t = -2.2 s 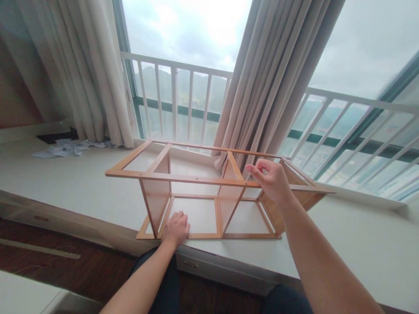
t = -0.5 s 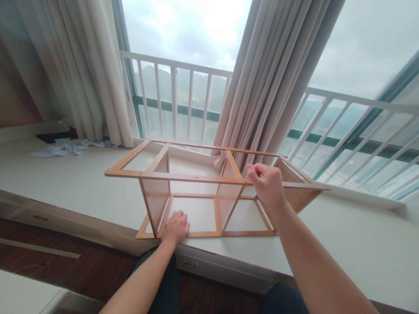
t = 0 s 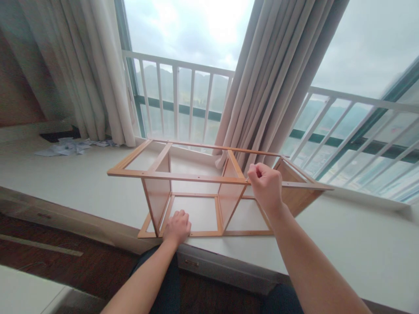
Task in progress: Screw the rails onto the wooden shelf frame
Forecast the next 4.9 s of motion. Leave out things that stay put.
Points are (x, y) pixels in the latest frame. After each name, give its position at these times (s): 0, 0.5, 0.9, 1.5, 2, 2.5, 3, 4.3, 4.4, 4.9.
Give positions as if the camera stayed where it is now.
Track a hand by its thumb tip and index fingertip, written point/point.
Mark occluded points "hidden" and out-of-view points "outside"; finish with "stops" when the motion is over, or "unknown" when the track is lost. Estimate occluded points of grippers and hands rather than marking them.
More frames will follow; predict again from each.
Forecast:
right hand: (251, 167)/(258, 182) (251, 167)/(257, 181) (252, 168)/(257, 179) (254, 169)/(253, 175) (254, 170)/(247, 176) (254, 168)/(244, 174) (253, 169)/(249, 176) (249, 170)/(252, 175) (249, 169)/(252, 176) (249, 166)/(250, 177)

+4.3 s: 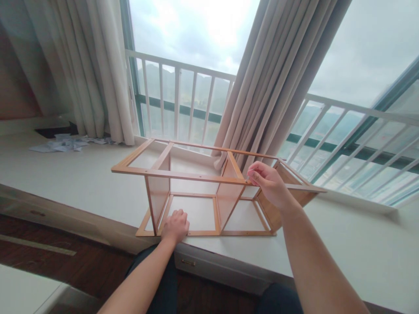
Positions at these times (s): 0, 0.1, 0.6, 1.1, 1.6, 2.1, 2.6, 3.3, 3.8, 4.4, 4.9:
right hand: (247, 171)/(250, 176) (247, 170)/(250, 177) (247, 167)/(248, 178) (247, 166)/(247, 182) (252, 169)/(245, 164) (250, 169)/(244, 165) (249, 168)/(247, 166) (249, 168)/(251, 168) (246, 168)/(246, 173) (248, 169)/(247, 176) (249, 165)/(252, 177)

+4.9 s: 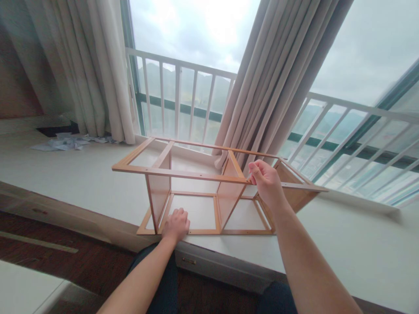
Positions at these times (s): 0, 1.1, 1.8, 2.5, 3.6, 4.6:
wooden shelf frame: (227, 193) (226, 192) (225, 192) (224, 193) (236, 193) (269, 211)
small metal hex key: (251, 175) (250, 174) (252, 170) (257, 164) hidden hidden
small metal screw: (247, 181) (247, 181) (246, 180) (301, 205) stops
left hand: (186, 219)/(187, 220) (186, 220)/(187, 221) (185, 219)/(186, 221) (185, 219)/(187, 220) (185, 217)/(185, 218) (203, 221)/(200, 232)
right hand: (250, 163)/(252, 176) (253, 165)/(256, 180) (254, 167)/(253, 176) (259, 161)/(260, 174) (237, 229)/(239, 224) (264, 244)/(257, 240)

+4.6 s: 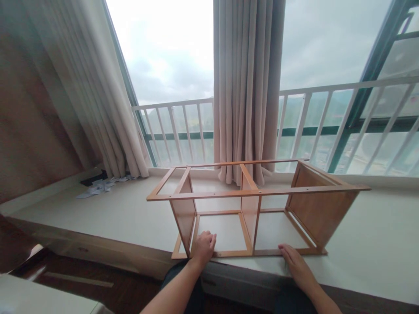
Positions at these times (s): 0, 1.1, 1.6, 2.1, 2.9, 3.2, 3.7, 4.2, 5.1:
wooden shelf frame: (249, 209) (205, 240) (205, 240) (205, 240) (250, 216) (261, 217) (270, 208) stops
small metal screw: hidden hidden hidden hidden hidden hidden (179, 241) (197, 191) (201, 191)
left hand: (214, 234)/(213, 247) outside outside (71, 312)/(75, 309) (181, 251)/(178, 257) (193, 257)/(191, 261) (179, 241)/(181, 243) (190, 197)/(196, 194) (197, 192)/(203, 195)

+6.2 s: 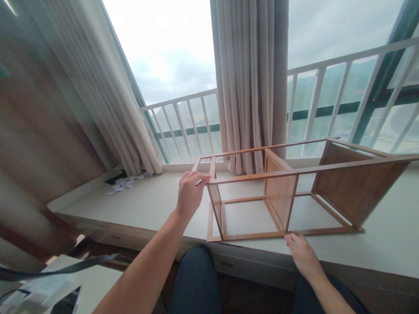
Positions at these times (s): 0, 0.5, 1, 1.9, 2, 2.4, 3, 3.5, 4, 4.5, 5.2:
small metal hex key: hidden hidden hidden (283, 247) (280, 252) (247, 222) (194, 173) (198, 171) (201, 171) (200, 174) (203, 175)
left hand: (207, 178)/(211, 179) (205, 180)/(209, 181) (205, 182)/(211, 181) (190, 201)/(198, 196) (191, 209)/(198, 207) (200, 199)/(205, 199) (206, 196)/(211, 201) (213, 195)/(216, 198) (211, 194)/(216, 199) (205, 194)/(210, 201) (204, 194)/(210, 202)
right hand: (286, 233)/(288, 246) (286, 234)/(288, 246) (287, 235)/(288, 248) (280, 240)/(278, 247) (278, 245)/(276, 250) (246, 233)/(247, 243) (188, 168)/(198, 177) (195, 168)/(203, 176) (199, 168)/(207, 176) (196, 169)/(204, 176) (200, 169)/(206, 176)

